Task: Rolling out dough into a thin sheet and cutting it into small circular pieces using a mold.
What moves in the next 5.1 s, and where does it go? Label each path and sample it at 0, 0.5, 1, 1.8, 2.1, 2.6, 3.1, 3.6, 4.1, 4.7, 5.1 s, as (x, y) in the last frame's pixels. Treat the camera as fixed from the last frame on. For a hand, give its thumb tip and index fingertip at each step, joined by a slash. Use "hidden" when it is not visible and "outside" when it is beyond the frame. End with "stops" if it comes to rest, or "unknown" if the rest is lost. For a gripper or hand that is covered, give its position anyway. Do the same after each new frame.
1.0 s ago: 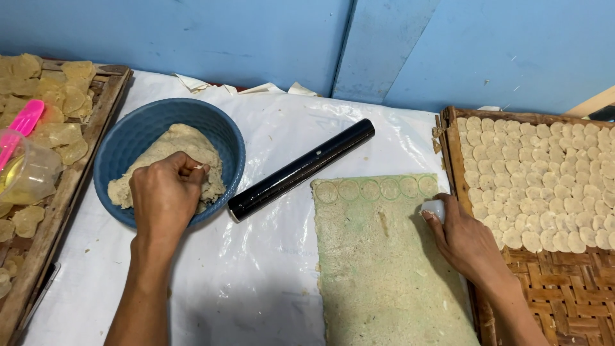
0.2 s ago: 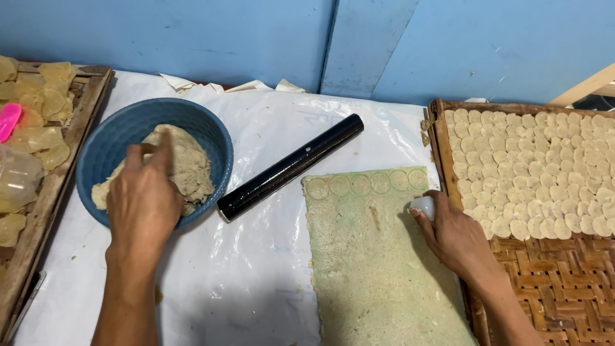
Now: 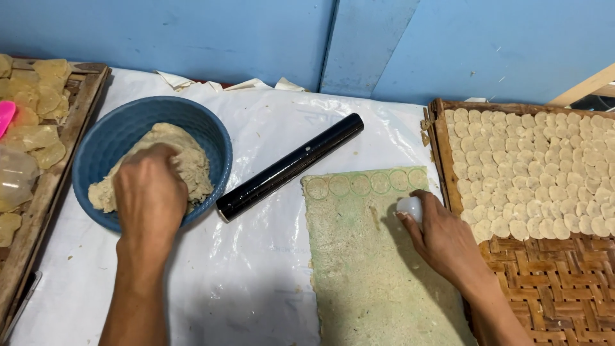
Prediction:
small translucent round cutting mold: (409, 209) (399, 210) (371, 212) (335, 209) (323, 204) (319, 201) (352, 199) (345, 202) (343, 200) (367, 201) (362, 201)
left hand: (166, 165)/(168, 153) (193, 163)/(197, 157) (289, 198)/(288, 191) (296, 186)/(299, 175) (295, 185)/(298, 174) (295, 183)/(299, 174) (295, 182)/(301, 176) stops
right hand: (404, 212)/(418, 199) (394, 215)/(410, 197) (366, 221)/(381, 201) (331, 218)/(345, 194) (316, 212)/(330, 188) (314, 209)/(329, 197) (347, 211)/(356, 190) (341, 208)/(352, 191) (339, 207)/(350, 193) (365, 208)/(373, 191) (357, 205)/(369, 193)

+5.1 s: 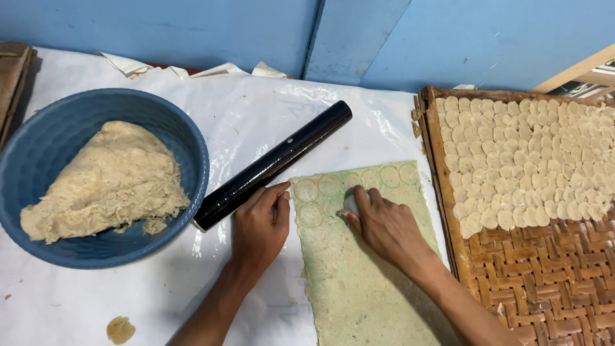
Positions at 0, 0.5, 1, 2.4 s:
small translucent round cutting mold: (352, 204) (378, 196) (374, 199) (399, 201)
right hand: (347, 209)/(358, 194) (373, 207)/(379, 191) (373, 205)/(378, 190) (394, 208)/(407, 188)

